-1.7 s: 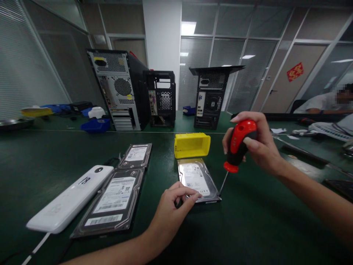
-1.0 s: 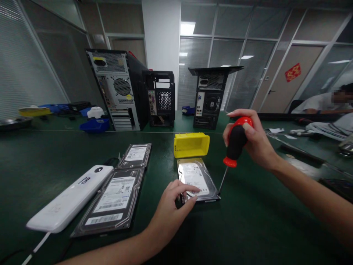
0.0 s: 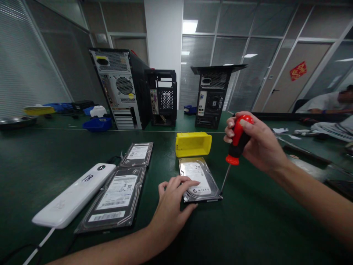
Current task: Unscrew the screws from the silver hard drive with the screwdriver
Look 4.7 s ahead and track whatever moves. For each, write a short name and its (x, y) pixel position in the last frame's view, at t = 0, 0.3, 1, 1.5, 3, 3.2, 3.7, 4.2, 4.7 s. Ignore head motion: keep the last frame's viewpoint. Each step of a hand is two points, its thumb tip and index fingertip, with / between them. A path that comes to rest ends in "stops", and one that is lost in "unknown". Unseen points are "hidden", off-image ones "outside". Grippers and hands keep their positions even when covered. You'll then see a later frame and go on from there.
red and black screwdriver: (237, 146) (238, 146) (240, 148) (240, 149) (243, 150) (240, 150) stops
right hand: (238, 124)/(237, 118) (249, 118)/(238, 116) (257, 113)/(234, 120) (247, 122)/(242, 136) (267, 118)/(242, 127) (261, 118)/(236, 128) (258, 121)/(234, 129) (247, 127)/(236, 137) (247, 128)/(237, 138)

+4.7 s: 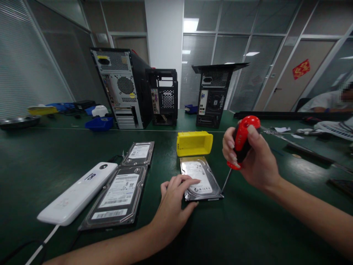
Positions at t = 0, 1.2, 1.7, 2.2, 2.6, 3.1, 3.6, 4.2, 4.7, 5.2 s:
left hand: (192, 202)/(201, 183) (192, 203)/(201, 184) (192, 202)/(201, 183) (193, 203)/(201, 184) (193, 202)/(201, 183) (192, 202)/(201, 183) (191, 202)/(199, 180) (193, 202)/(188, 169) stops
right hand: (249, 126)/(239, 137) (245, 126)/(232, 135) (239, 130)/(233, 137) (236, 130)/(232, 138) (245, 127)/(228, 126) (241, 128)/(226, 125) (231, 135)/(233, 128) (235, 130)/(234, 127) (235, 133)/(234, 129) (243, 125)/(233, 127)

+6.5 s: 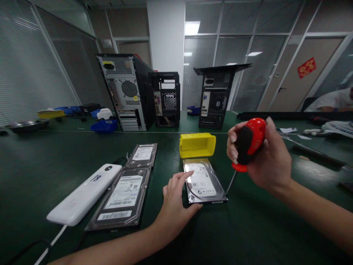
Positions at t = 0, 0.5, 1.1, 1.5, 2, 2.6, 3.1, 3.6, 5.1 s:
right hand: (266, 119)/(240, 131) (266, 116)/(238, 130) (255, 124)/(239, 139) (269, 117)/(241, 124) (250, 130)/(234, 128) (253, 127)/(240, 132) (250, 127)/(241, 138) (244, 128)/(238, 133) (245, 130)/(243, 128)

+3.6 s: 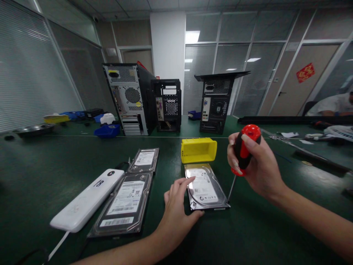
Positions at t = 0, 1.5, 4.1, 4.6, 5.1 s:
red and black screwdriver: (243, 158) (245, 158) (250, 161) (248, 159) (244, 157)
right hand: (243, 135)/(238, 139) (244, 137)/(242, 134) (236, 142)/(243, 134) (236, 140)/(242, 140) (255, 132)/(245, 130)

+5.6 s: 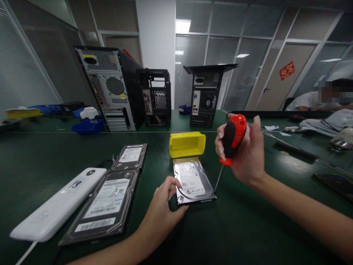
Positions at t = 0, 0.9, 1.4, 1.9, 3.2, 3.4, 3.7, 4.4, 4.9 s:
red and black screwdriver: (230, 148) (229, 151) (230, 150) (231, 152) (229, 149) (229, 150) (231, 151) (230, 152) (237, 151)
left hand: (182, 204)/(180, 191) (185, 206)/(182, 188) (186, 206)/(184, 196) stops
right hand: (252, 118)/(226, 125) (248, 123)/(228, 120) (235, 127)/(233, 121) (252, 120)/(229, 124) (230, 124)/(226, 127) (235, 123)/(224, 125) (223, 132)/(226, 130) (222, 135)/(228, 124) (226, 132)/(233, 127)

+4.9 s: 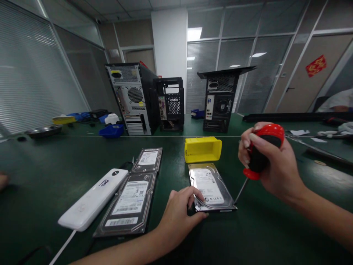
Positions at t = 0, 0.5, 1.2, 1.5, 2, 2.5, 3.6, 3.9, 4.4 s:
red and black screwdriver: (259, 159) (254, 159) (255, 157) (254, 156) (249, 156) (249, 155) (251, 159) (250, 159) (246, 161)
right hand: (246, 138)/(253, 134) (262, 128)/(254, 133) (273, 122)/(249, 128) (252, 130)/(257, 126) (259, 128)/(248, 125) (265, 126)/(244, 126) (246, 144)/(245, 132) (238, 147)/(242, 134) (244, 143)/(240, 134)

